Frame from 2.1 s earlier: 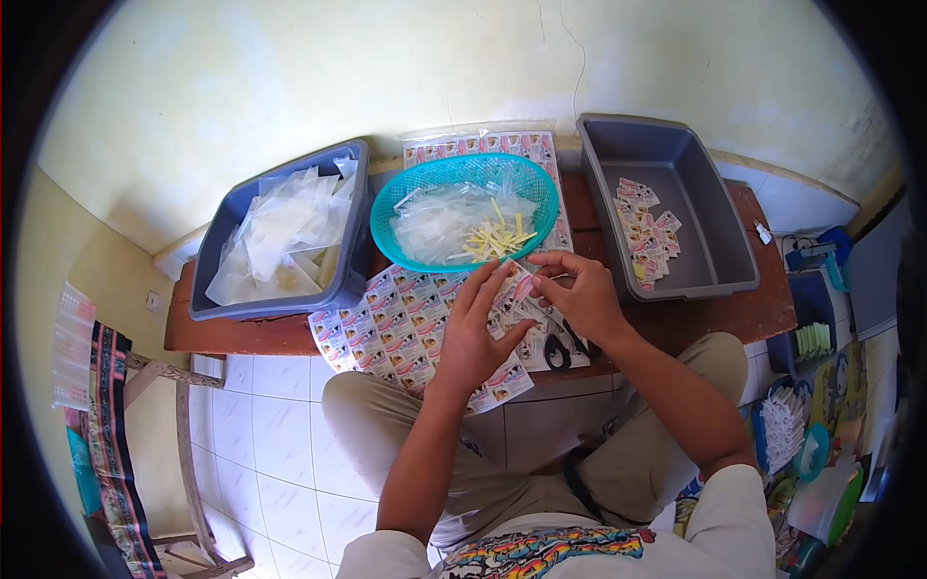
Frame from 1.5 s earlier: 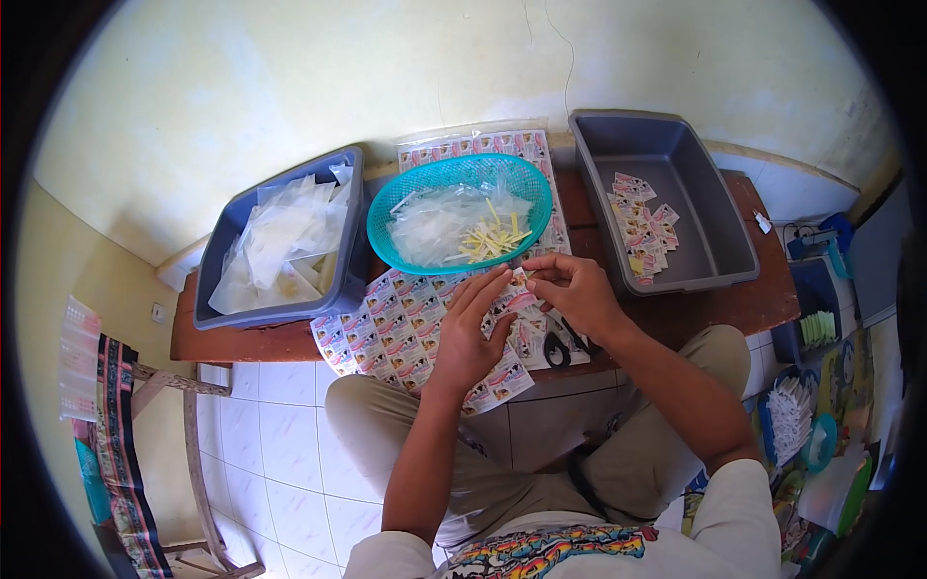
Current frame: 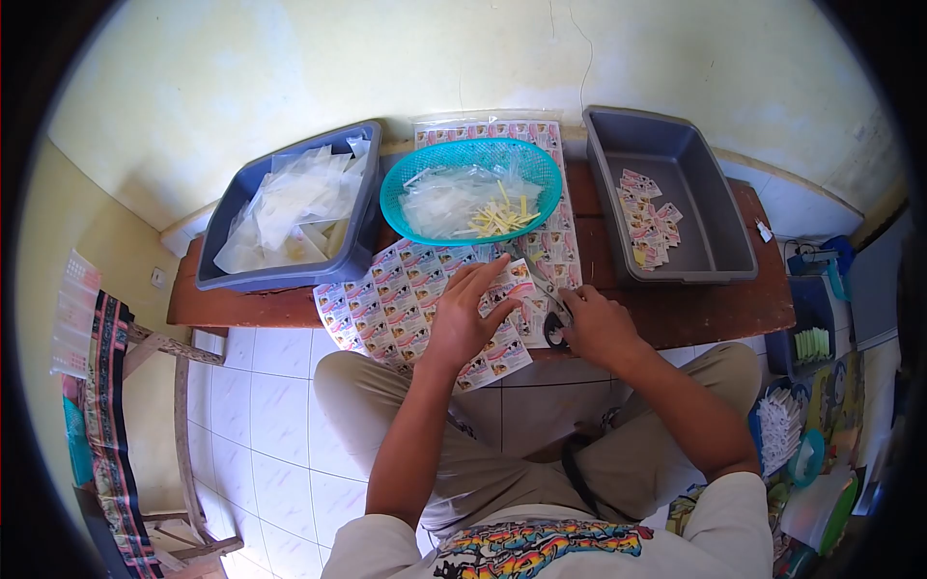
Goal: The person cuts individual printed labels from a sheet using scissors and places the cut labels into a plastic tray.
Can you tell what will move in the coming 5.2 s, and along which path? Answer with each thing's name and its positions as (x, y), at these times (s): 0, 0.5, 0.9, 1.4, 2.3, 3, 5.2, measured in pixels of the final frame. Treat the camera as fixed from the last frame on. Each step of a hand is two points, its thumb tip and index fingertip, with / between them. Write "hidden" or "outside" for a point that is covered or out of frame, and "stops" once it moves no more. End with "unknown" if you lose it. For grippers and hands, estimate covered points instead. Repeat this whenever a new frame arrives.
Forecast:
left hand: (514, 304)/(506, 257) (515, 308)/(507, 261) (512, 308)/(503, 260) (514, 292)/(505, 245) (513, 283)/(501, 236) (520, 290)/(507, 240) unknown
right hand: (566, 332)/(565, 291) (558, 326)/(553, 282) (566, 330)/(563, 282) (562, 347)/(574, 281) (548, 349)/(546, 283) stops

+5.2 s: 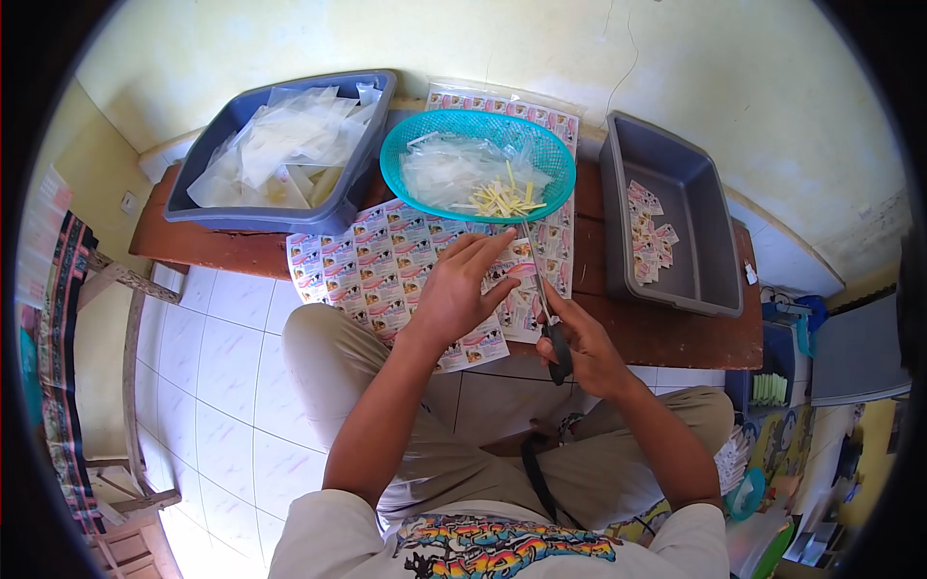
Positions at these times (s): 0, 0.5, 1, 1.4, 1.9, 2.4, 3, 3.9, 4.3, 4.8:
small pink and white printed label: hidden hidden (518, 262) (518, 262) (518, 263) (516, 262) (519, 259) (531, 275) (531, 261) (545, 237)
black-handled scissors: (546, 308) (545, 308) (546, 309) (546, 308) (545, 311) (550, 305) (553, 288) (552, 309) stops
right hand: (537, 345)/(541, 281) (536, 344)/(542, 280) (535, 347)/(542, 282) (533, 347)/(541, 282) (534, 348)/(541, 284) (533, 346)/(548, 286) (555, 334)/(550, 284) (550, 269)/(550, 243) (540, 259)/(539, 247) (555, 244)/(553, 235)

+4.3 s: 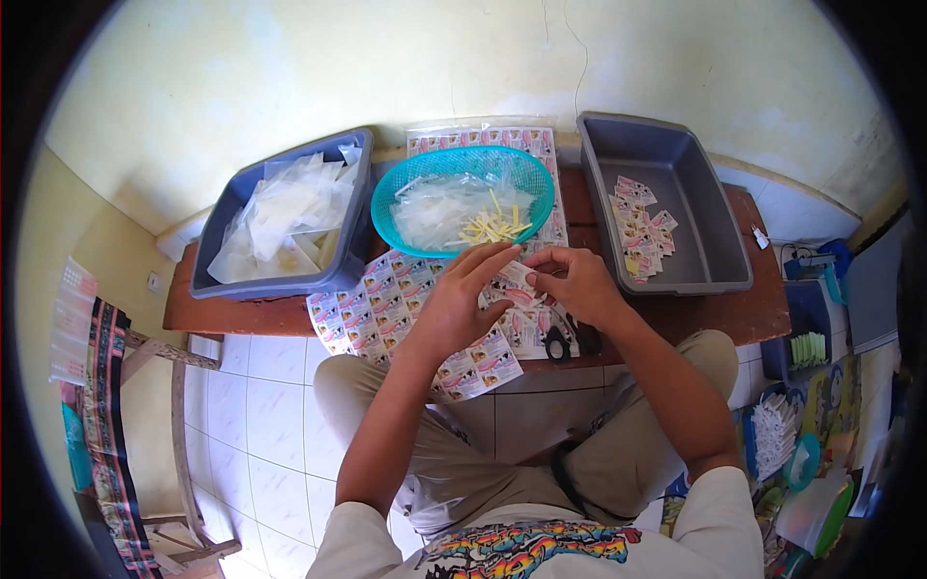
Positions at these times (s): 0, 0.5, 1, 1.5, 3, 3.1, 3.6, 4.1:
small pink and white printed label: (519, 284) (526, 259) (520, 261) (522, 262) (505, 267) (502, 264) (496, 256) (501, 256)
left hand: (513, 305)/(519, 246) (524, 284)/(520, 226) (511, 291)/(506, 238) (514, 293)/(514, 244) (500, 294)/(491, 249) (498, 293)/(489, 248) (493, 287)/(483, 244) (500, 285)/(490, 245)
right hand: (528, 279)/(527, 268) (538, 263)/(537, 254) (531, 265)/(527, 251) (536, 270)/(532, 248) (568, 349)/(564, 297) (570, 350)/(562, 296) (552, 352)/(557, 282) (542, 355)/(538, 286)

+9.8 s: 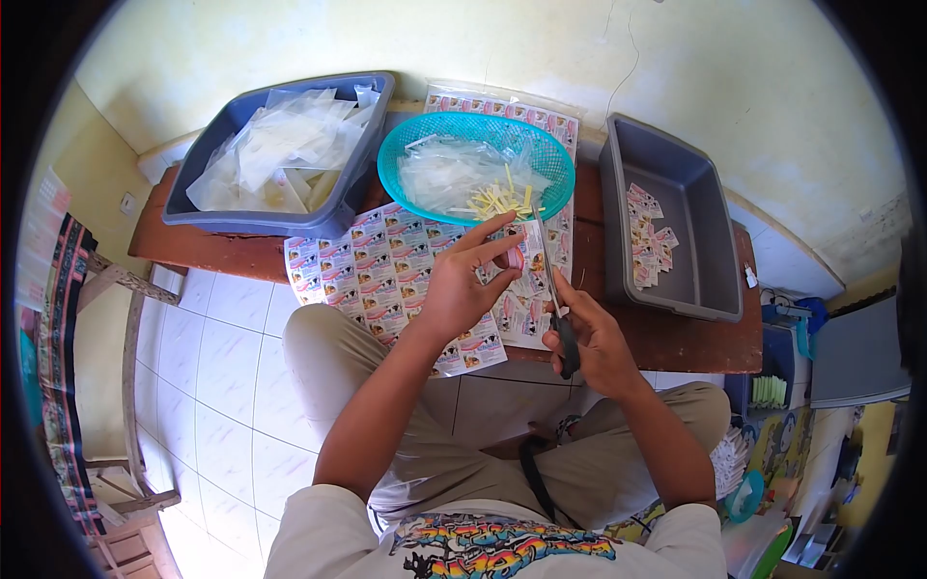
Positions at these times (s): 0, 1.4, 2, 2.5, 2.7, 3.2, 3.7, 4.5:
small pink and white printed label: (526, 246) (518, 248) (529, 260) (534, 268) (536, 271) (533, 265) (508, 244) (518, 260)
left hand: (512, 276)/(523, 236) (505, 278)/(515, 236) (516, 286)/(525, 242) (519, 293)/(533, 243) (519, 294)/(536, 243) (512, 294)/(533, 242) (501, 272)/(501, 225) (504, 283)/(513, 249)
right hand: (538, 339)/(552, 270) (542, 348)/(546, 287) (558, 340)/(539, 295) (555, 334)/(539, 293) (562, 314)/(550, 279) (541, 260)/(539, 250) (528, 252)/(524, 248) (545, 280)/(545, 266)

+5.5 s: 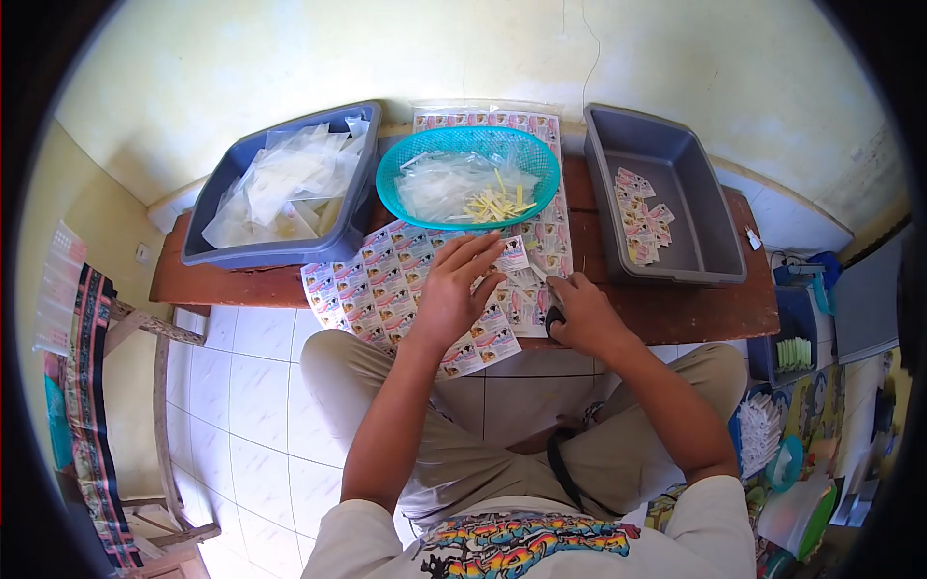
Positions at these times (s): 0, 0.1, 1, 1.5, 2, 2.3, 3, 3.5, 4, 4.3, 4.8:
small pink and white printed label: (510, 255) (509, 251) (506, 238) (504, 230) (505, 231) (506, 232) (506, 233) (503, 233) stops
right hand: (562, 324)/(555, 280) (562, 324)/(559, 279) (541, 326)/(540, 259) stops

